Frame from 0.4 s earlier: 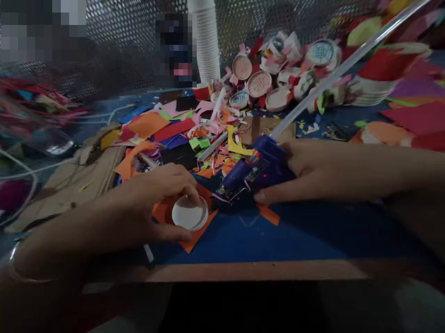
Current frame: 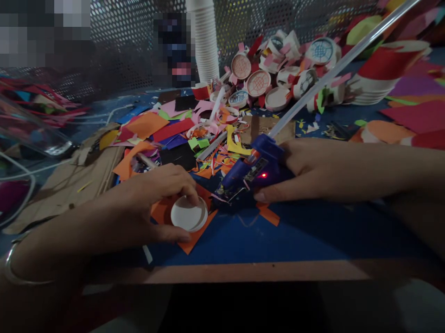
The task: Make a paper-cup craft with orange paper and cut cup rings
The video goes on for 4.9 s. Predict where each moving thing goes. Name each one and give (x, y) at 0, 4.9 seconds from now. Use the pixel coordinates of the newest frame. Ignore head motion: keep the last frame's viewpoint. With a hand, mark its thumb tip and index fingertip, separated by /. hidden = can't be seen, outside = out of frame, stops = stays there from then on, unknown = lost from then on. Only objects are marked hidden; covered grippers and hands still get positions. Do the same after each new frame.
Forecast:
white cup base on orange paper: (188, 213) (182, 198)
left hand: (190, 230)/(192, 209) (149, 182)/(148, 176)

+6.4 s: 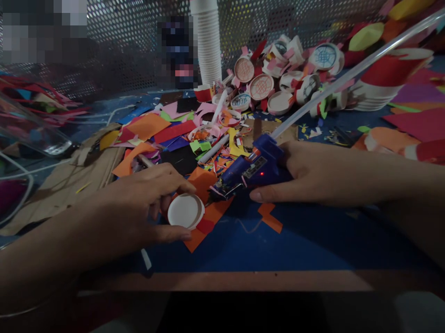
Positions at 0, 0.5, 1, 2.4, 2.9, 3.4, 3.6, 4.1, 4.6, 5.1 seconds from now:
blue hot glue gun: (257, 166) (256, 166) (255, 166) (249, 164) (248, 162) (249, 155) (249, 155) (251, 153) (251, 158) (251, 164)
left hand: (190, 226)/(193, 201) (192, 228)/(195, 204) (194, 226)/(194, 203) (189, 227)/(196, 197) (192, 219)/(194, 198) (192, 217)/(191, 200) (188, 219)/(189, 197) (188, 222)/(177, 193) (189, 225)/(183, 179) (193, 222)/(186, 180)
right hand: (247, 195)/(279, 192) (249, 193)/(265, 197) (250, 189)/(269, 197) (249, 185)/(271, 193) (248, 184)/(266, 188) (245, 180)/(271, 183) (244, 181)/(272, 183) (240, 180)/(268, 183) (244, 185)/(277, 187) (247, 190)/(271, 192)

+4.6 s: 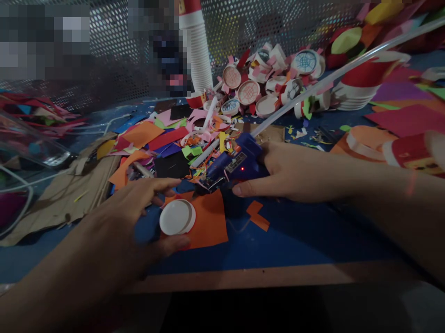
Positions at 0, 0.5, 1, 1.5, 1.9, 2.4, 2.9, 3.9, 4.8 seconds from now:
blue hot glue gun: (238, 162) (239, 167) (239, 167) (238, 171) (239, 171) (237, 167) (235, 165) (233, 161) (230, 162)
left hand: (182, 228)/(175, 184) (185, 226)/(179, 185) (186, 224)/(182, 193) (185, 225)/(181, 195) (186, 226)/(181, 194) (188, 225)/(181, 195) (186, 226)/(180, 196) (188, 223)/(176, 192) unknown
right hand: (232, 188)/(263, 189) (236, 192)/(259, 193) (239, 191)/(269, 193) (244, 194)/(264, 200) (246, 192)/(264, 200) (242, 189)/(266, 194) (240, 189)/(254, 195) (234, 185)/(247, 186) (224, 183)/(268, 194)

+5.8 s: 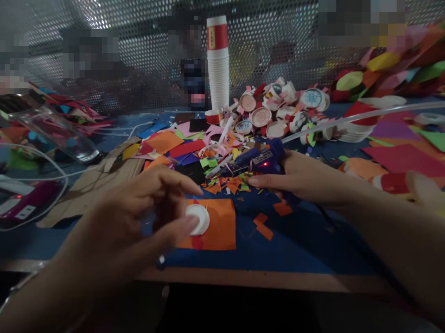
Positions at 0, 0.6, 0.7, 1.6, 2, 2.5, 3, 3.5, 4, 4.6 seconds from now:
blue hot glue gun: (264, 157) (290, 138) (286, 143) (284, 156) stops
white cup base on orange paper: (206, 223) (206, 223) (202, 224) (216, 187) (215, 193) (213, 199) (212, 200) (211, 200) (211, 200) (206, 193)
left hand: (188, 207)/(192, 195) (182, 206)/(167, 215) (183, 206)/(168, 216) (188, 183)/(178, 196) (187, 190)/(179, 202) (186, 193)/(176, 205) (184, 190)/(178, 203) (191, 185)/(179, 184) (198, 197)/(203, 168) (199, 195)/(195, 184)
right hand: (243, 182)/(272, 188) (274, 139)/(289, 157) (274, 142)/(287, 160) unknown

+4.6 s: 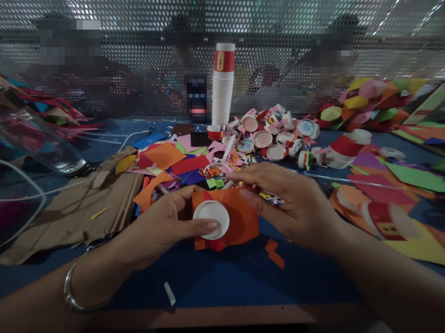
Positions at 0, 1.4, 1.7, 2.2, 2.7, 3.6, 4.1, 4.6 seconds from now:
white cup base on orange paper: (221, 218) (213, 208) (216, 213) (220, 221) (223, 228) (227, 231) (223, 218) (211, 191)
small metal scissors: hidden (268, 180) (247, 210) (241, 216) (241, 219) (242, 219) (258, 194) (264, 183)
left hand: (224, 226)/(215, 212) (209, 194)/(204, 202) (218, 198)/(208, 205) (223, 211)/(208, 214) (228, 219)/(210, 222) (231, 220)/(213, 221) (221, 203)/(213, 210) (214, 194)/(202, 183)
right hand: (246, 190)/(227, 179) (272, 190)/(274, 182) (250, 221)/(245, 209) (246, 232)/(243, 220) (247, 236)/(241, 222) (248, 233)/(247, 224) (258, 196)/(248, 194) (253, 192)/(260, 191)

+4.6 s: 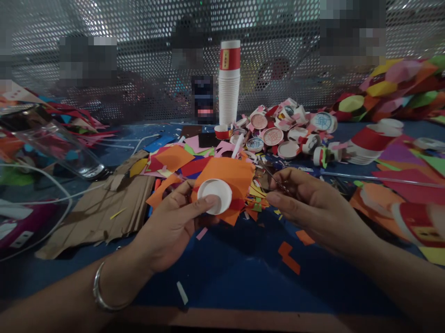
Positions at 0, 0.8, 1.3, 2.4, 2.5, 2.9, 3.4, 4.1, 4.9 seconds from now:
white cup base on orange paper: (219, 191) (225, 205) (228, 218) (229, 214) (223, 204) (219, 196) (228, 202) stops
small metal scissors: (274, 183) (272, 193) (269, 198) (275, 187) (274, 187) (258, 193) stops
left hand: (222, 195)/(210, 184) (235, 208)/(236, 205) (204, 179)/(214, 201) (236, 220)/(233, 218) (231, 209)/(229, 206) (232, 203)/(230, 191) (242, 215)/(241, 193) (242, 217)/(238, 187) (240, 218)/(240, 194)
right hand: (262, 193)/(271, 191) (255, 205)/(273, 199) (260, 213)/(273, 203) (259, 202)/(273, 194) (261, 201)/(271, 194) (262, 194)/(262, 203) (260, 194)/(268, 212) stops

